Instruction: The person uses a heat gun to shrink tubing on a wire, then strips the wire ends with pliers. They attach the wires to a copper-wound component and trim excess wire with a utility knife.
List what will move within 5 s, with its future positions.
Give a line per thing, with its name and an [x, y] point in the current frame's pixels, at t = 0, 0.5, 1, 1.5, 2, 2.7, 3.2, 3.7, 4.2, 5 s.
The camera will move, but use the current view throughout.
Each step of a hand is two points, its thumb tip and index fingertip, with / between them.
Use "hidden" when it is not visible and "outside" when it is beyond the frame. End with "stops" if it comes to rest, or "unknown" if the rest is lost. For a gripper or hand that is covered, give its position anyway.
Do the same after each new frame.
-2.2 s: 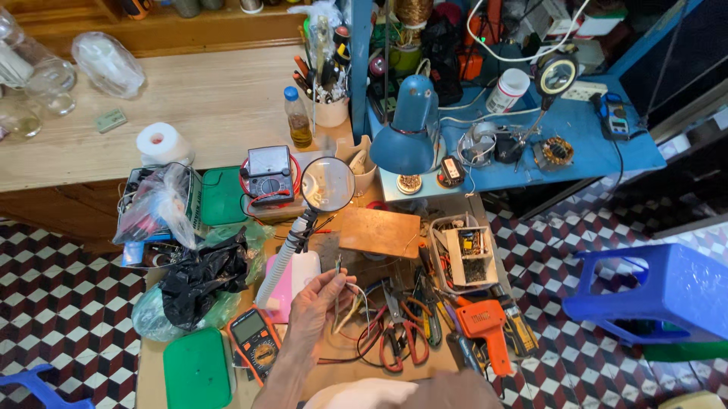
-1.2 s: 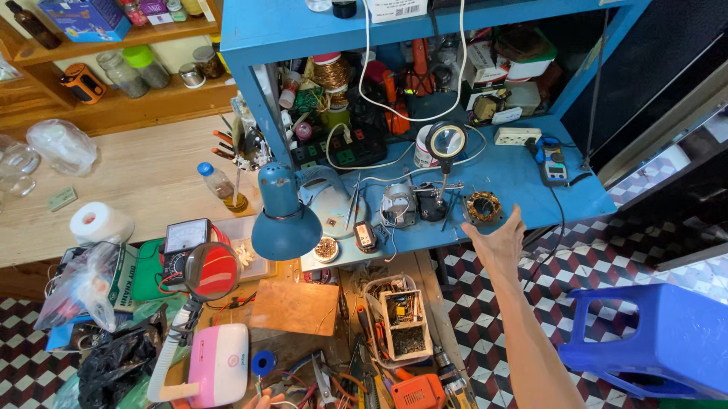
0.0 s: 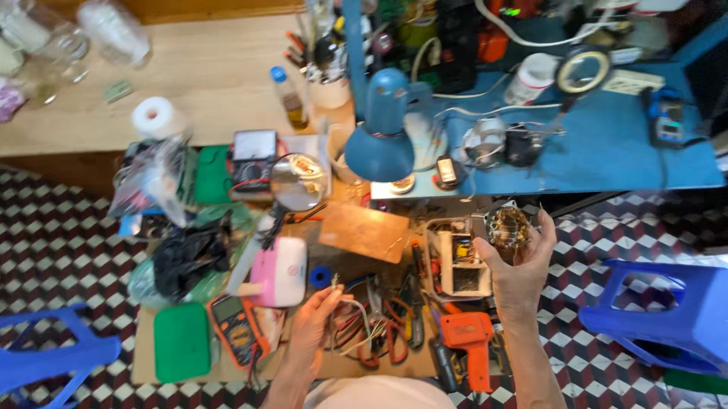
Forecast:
copper-wound motor stator: [507, 228] [364, 228] stops
grey sleeved cable with white wires: [350, 307] [321, 295] [322, 289] [322, 286] [319, 281] [314, 291] [319, 297] [317, 287] [326, 287] [339, 284]
left hand: [336, 294]/[342, 286] [307, 276]/[317, 276] [308, 271]/[317, 272] [307, 267]/[317, 267] [309, 263]/[319, 262] [319, 259]/[330, 258] [321, 262]/[334, 259] [314, 251]/[330, 251] [324, 256]/[336, 253] [323, 236]/[334, 236]
right hand: [477, 243]/[534, 210] [350, 244]/[391, 207] [347, 239]/[388, 213] [346, 239]/[386, 214] [353, 249]/[393, 227] [321, 316]/[318, 309] [311, 338]/[316, 328] [314, 328]/[314, 328] [325, 316]/[327, 317] [382, 278]/[385, 271]

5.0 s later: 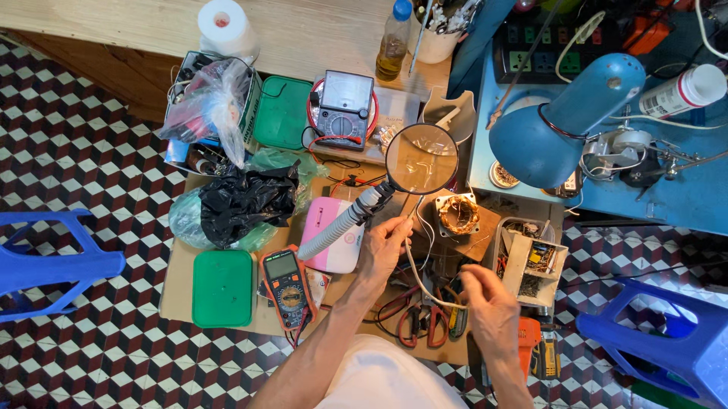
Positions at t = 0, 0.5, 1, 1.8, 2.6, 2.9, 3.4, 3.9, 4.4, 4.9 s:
grey sleeved cable with white wires: [415, 273] [407, 278] [416, 275] [417, 279] [420, 279] [444, 270] [487, 275] [482, 271] [489, 269] [486, 258]
left hand: [411, 220]/[416, 219] [401, 224]/[408, 222] [414, 212]/[422, 213] [425, 218]/[426, 220] [420, 230]/[426, 228] [446, 254]/[449, 252] [444, 234]/[432, 224] [437, 213]/[436, 215] stops
right hand: [466, 278]/[465, 268] [458, 245]/[486, 183] [453, 242]/[471, 183] [443, 246]/[478, 213] [453, 257]/[447, 251] [437, 284]/[435, 259] [478, 285]/[473, 270] [473, 283]/[467, 269] [483, 276]/[477, 266] [484, 251]/[473, 244]

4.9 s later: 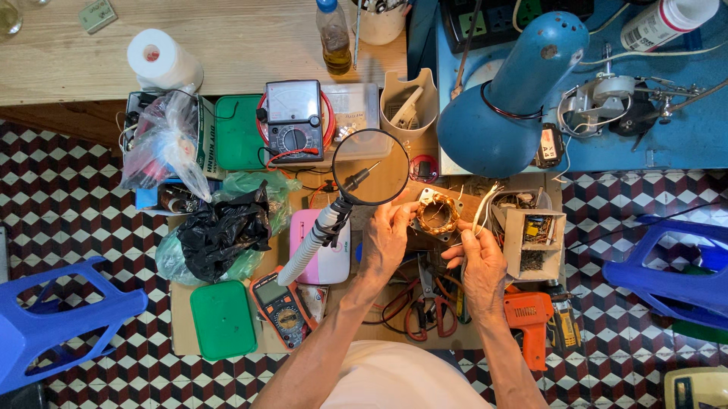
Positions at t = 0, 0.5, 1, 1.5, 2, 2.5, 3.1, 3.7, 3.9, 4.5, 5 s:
grey sleeved cable with white wires: [472, 239] [472, 237] [471, 238] [471, 237] [470, 236] [486, 248] [468, 269] [488, 250] stops
left hand: [405, 206]/[409, 198] [407, 206]/[407, 190] [404, 206]/[406, 191] [405, 208]/[407, 190] [406, 208]/[409, 191] [396, 207]/[400, 195] [394, 212]/[399, 200] [421, 214]/[416, 202] [416, 215]/[411, 205] [416, 215]/[416, 205] [422, 213]/[420, 208]
right hand: [468, 232]/[457, 226] [467, 232]/[456, 226] [467, 233]/[455, 227] [466, 233]/[453, 226] [466, 233]/[455, 225] [480, 244]/[469, 245] [459, 266]/[450, 268] [484, 245]/[471, 248] [489, 236]/[477, 238] stops

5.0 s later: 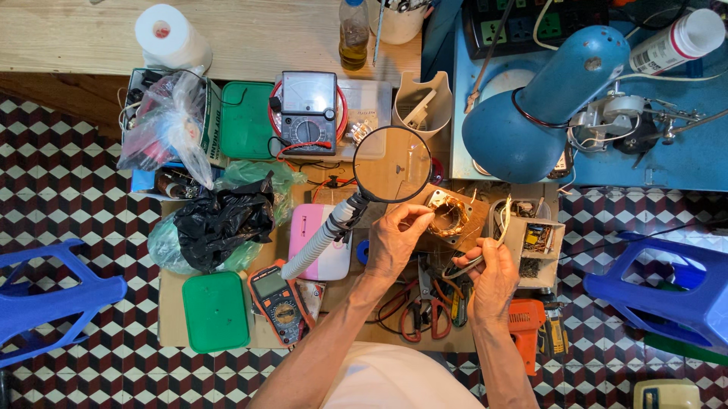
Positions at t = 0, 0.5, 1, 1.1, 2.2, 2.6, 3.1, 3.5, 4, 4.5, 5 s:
grey sleeved cable with white wires: [490, 251] [492, 251] [491, 249] [491, 249] [490, 251] [491, 239] [486, 237] [486, 237] [486, 237] [486, 239] [480, 237]
left hand: [431, 216]/[428, 211] [430, 217]/[429, 211] [419, 209]/[421, 209] [419, 208]/[420, 207] [417, 210]/[418, 209] [422, 210]/[422, 205] [426, 209]/[427, 208] [427, 207]/[423, 205] [427, 208]/[427, 204] [431, 208]/[428, 173] [430, 207]/[428, 175]
right hand: [492, 242]/[478, 242] [492, 243]/[479, 242] [491, 242]/[478, 241] [491, 241]/[478, 241] [490, 243]/[477, 242] [490, 230]/[474, 227] [485, 229]/[470, 226] [485, 230]/[469, 228] [484, 231]/[468, 229] [484, 232]/[467, 230] [473, 231]/[461, 230]

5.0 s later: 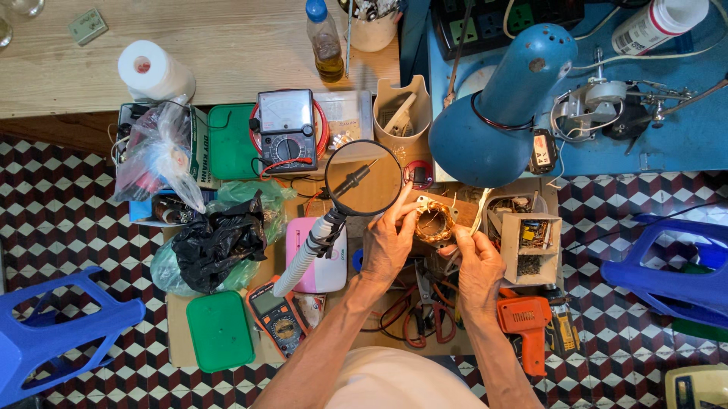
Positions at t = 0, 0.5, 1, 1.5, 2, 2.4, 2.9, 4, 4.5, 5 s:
grey sleeved cable with white wires: [470, 236] [456, 253] [413, 263] [380, 282] [383, 276] [384, 243] [400, 242] [404, 249] stops
left hand: [414, 211]/[409, 179] [395, 205]/[403, 195] [416, 267]/[412, 250] [375, 237]/[381, 237] [381, 233]/[383, 228] [400, 219]/[401, 214] [429, 221]/[427, 214] [428, 225]/[426, 223] stops
right hand: [462, 231]/[451, 230] [446, 251]/[440, 252] [407, 279]/[409, 277] [407, 311]/[412, 291] [423, 246]/[466, 197] [422, 244]/[449, 198] [423, 248]/[445, 199] [452, 223]/[451, 216] [451, 227]/[450, 216] [447, 229]/[448, 217]

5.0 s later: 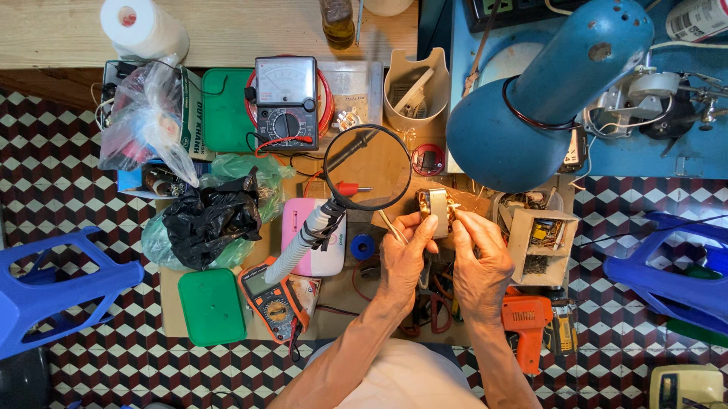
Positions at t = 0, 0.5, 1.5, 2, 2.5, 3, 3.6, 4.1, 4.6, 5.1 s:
right hand: [457, 225]/[458, 212] [455, 227]/[456, 210] [458, 225]/[458, 212] [458, 227]/[458, 213] [461, 223]/[459, 210] [457, 216]/[459, 209] [457, 214]/[458, 209] [458, 213]/[458, 209] [461, 211]/[459, 208] [464, 211]/[460, 210]

